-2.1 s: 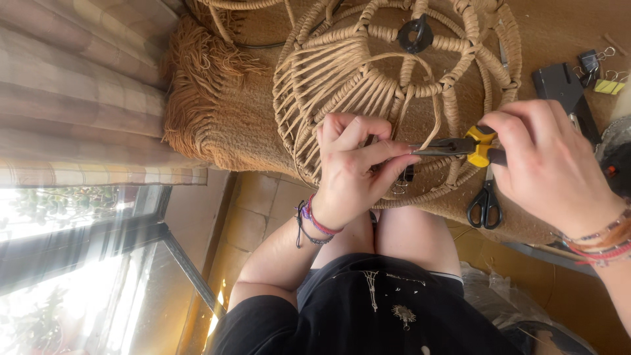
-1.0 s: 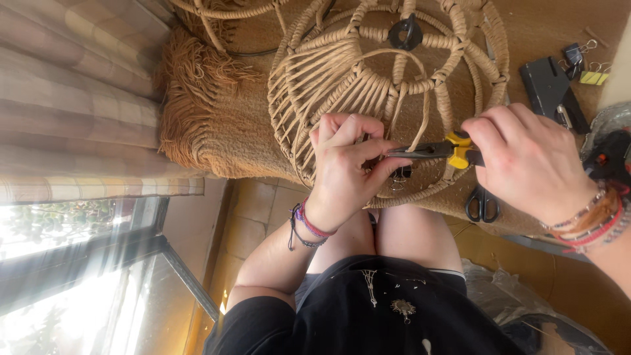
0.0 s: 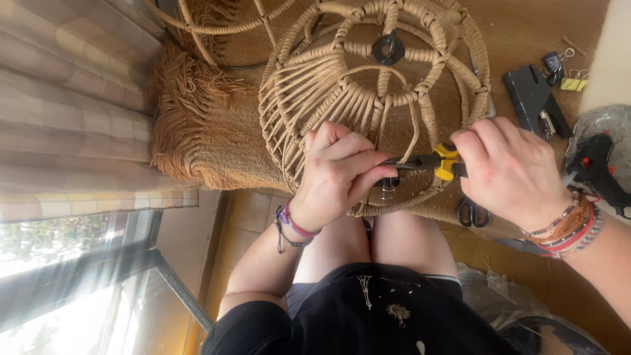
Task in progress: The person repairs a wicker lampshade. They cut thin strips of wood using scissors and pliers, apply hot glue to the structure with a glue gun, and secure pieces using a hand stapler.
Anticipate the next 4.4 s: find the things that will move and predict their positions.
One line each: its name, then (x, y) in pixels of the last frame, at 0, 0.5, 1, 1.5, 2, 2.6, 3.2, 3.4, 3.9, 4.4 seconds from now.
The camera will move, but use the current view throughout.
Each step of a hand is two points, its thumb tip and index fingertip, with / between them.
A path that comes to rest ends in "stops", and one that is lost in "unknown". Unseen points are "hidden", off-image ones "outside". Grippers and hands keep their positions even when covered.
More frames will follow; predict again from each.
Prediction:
yellow and black pliers: (441, 162) (441, 165) (447, 164) (526, 169) (495, 177) stops
black hand stapler: (533, 101) (533, 101) (533, 101) (533, 101) (533, 101) (584, 76) (468, 169) (455, 172) (453, 176) (459, 173)
left hand: (393, 174)/(389, 160) (396, 168)/(393, 156) (394, 170)/(397, 153) (410, 164)/(406, 141) (388, 145)/(387, 148) (396, 168)/(391, 156) (389, 170)/(388, 162) (388, 168)/(388, 163) (386, 168)/(384, 160) (382, 180)/(382, 154)
right hand: (482, 155)/(464, 143) (479, 164)/(466, 150) (487, 159)/(471, 143) (526, 189)/(542, 174) (519, 137)/(558, 128) (592, 96)/(557, 99) (497, 172)/(498, 142) (488, 172)/(488, 142) (482, 171)/(482, 145) (490, 162)/(493, 152)

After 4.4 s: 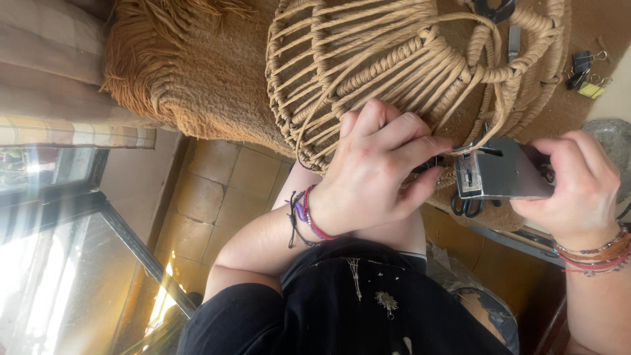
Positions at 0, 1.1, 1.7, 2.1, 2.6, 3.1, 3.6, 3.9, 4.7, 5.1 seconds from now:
black hand stapler: (504, 170) (505, 166) (503, 165) (506, 166) (515, 180) (605, 113) (552, 91) (557, 103) stops
black tweezers: (627, 185) (627, 185) (627, 185) (627, 185) (627, 185) (627, 185) (627, 185) (609, 177) (579, 163) (609, 192)
left hand: (448, 171)/(452, 138) (483, 213)/(465, 135) (481, 213)/(465, 136) (481, 209)/(469, 137) (470, 167)/(467, 142) (514, 170)/(471, 151) (504, 149)/(474, 151) (505, 146)/(478, 149) (479, 157)/(485, 162) (475, 144)/(480, 150)
right hand: (528, 160)/(536, 151) (516, 161)/(532, 138) (517, 160)/(533, 145) (521, 160)/(536, 135) (521, 181)/(543, 146) (565, 136)/(578, 141) (521, 103)/(557, 122) (525, 123)/(561, 114) (530, 168)/(545, 163) (573, 183)/(576, 182)

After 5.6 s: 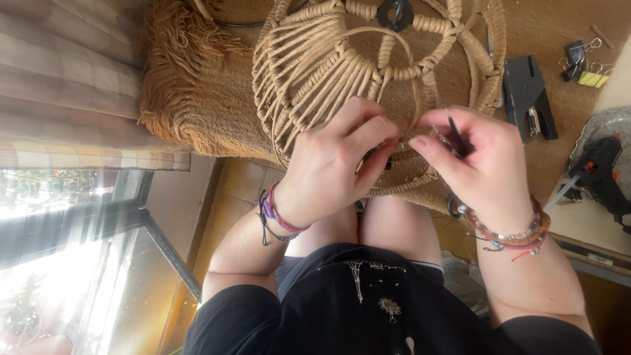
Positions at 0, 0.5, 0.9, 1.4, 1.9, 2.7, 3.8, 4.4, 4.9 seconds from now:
black tweezers: (455, 138) (437, 116) (436, 123) (446, 180) (443, 169) (450, 163) (437, 148) (432, 168) (429, 161)
loose tan wicker strand: (414, 87) (415, 89) (423, 88) (423, 90) (426, 94) stops
left hand: (390, 139)/(395, 134) (390, 145)/(394, 149) (403, 173)/(404, 164) (407, 137)/(404, 116) (410, 141)/(414, 134) (412, 139)/(414, 141) (413, 142)/(417, 135) (401, 140)/(402, 136) (399, 137)/(407, 133)
right hand: (416, 139)/(419, 130) (407, 119)/(410, 132) (421, 128)/(413, 121) (451, 180)/(455, 167) (445, 180)/(447, 168) (448, 181)/(448, 166) (452, 186)/(449, 166) (444, 190)/(440, 172) (440, 186)/(437, 168)

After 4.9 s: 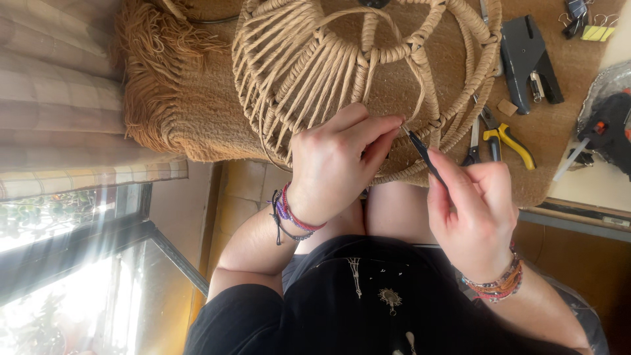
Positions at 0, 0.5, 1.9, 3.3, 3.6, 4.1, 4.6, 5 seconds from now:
black tweezers: (423, 153) (416, 140) (440, 160) (471, 153) (419, 103) (404, 87) (452, 179) (416, 167)
loose tan wicker strand: (416, 72) (416, 71) (405, 118) (423, 101) (375, 69) (384, 36) (403, 66) (410, 77)
left hand: (391, 124)/(398, 119) (392, 118)/(394, 129) (390, 167)/(402, 149) (428, 171)/(393, 159) (398, 117)/(366, 110) (379, 121)/(394, 100) (357, 129)/(365, 116) (378, 138)/(383, 132)
right hand: (441, 170)/(435, 152) (442, 169)/(429, 149) (430, 183)/(434, 164) (449, 149)/(457, 128) (412, 113)/(403, 105) (406, 113)/(383, 66) (450, 179)/(448, 158) (430, 179)/(427, 163)

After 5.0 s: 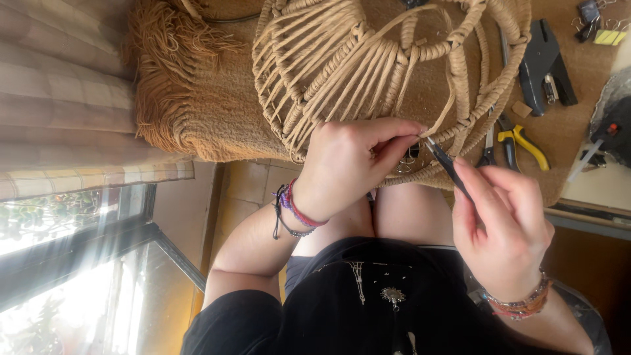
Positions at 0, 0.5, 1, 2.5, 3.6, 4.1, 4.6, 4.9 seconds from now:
black tweezers: (450, 168) (487, 170) (468, 121) (455, 161) (447, 152) (459, 156) (444, 139) (441, 131)
left hand: (414, 138)/(419, 132) (412, 144)/(424, 139) (378, 173)/(374, 168) (420, 131)/(424, 129) (406, 130)/(430, 118) (406, 131)/(429, 108) stops
right hand: (464, 180)/(463, 164) (482, 180)/(493, 160) (445, 114)/(453, 103) (465, 180)/(468, 158) (461, 173)/(461, 152) (461, 161)/(461, 140) (459, 157)/(458, 142) (470, 156)/(460, 139)

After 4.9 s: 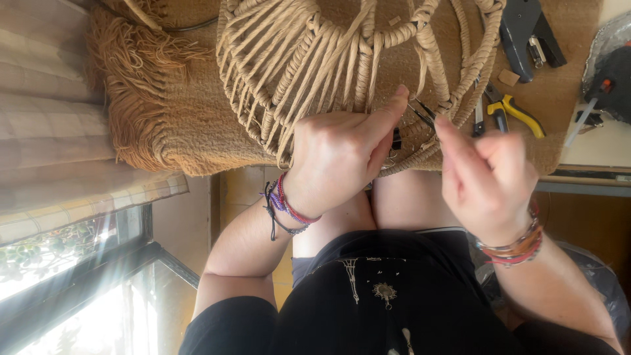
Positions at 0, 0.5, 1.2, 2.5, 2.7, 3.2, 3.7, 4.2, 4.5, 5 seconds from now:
black tweezers: (424, 115) (422, 113) (428, 131) (422, 187) (555, 136) (538, 80) (432, 145) (401, 214) (437, 194) (451, 219)
black binder clip: (396, 140) (396, 140) (396, 140) (391, 151) (508, 107) (492, 85) stops
loose tan wicker strand: (422, 59) (420, 57) (420, 58) (420, 61) (417, 67) (416, 86) (423, 169) (416, 114) (419, 108) (425, 107)
left hand: (385, 120)/(405, 91) (382, 122)/(404, 91) (378, 126)/(399, 99) (401, 118)/(400, 114) (400, 131)/(399, 128) (404, 166)/(398, 155) (396, 180)/(399, 167) (385, 189)/(409, 175) (378, 187)/(395, 188) (373, 184)/(383, 171)
right hand: (458, 138)/(445, 122) (460, 140)/(441, 123) (450, 145)/(443, 127) (399, 167)/(405, 162) (500, 123)/(528, 114) (508, 92)/(532, 70) (433, 137)/(424, 136) (407, 197)/(403, 190) (443, 172)/(426, 163) (427, 220)/(415, 188)

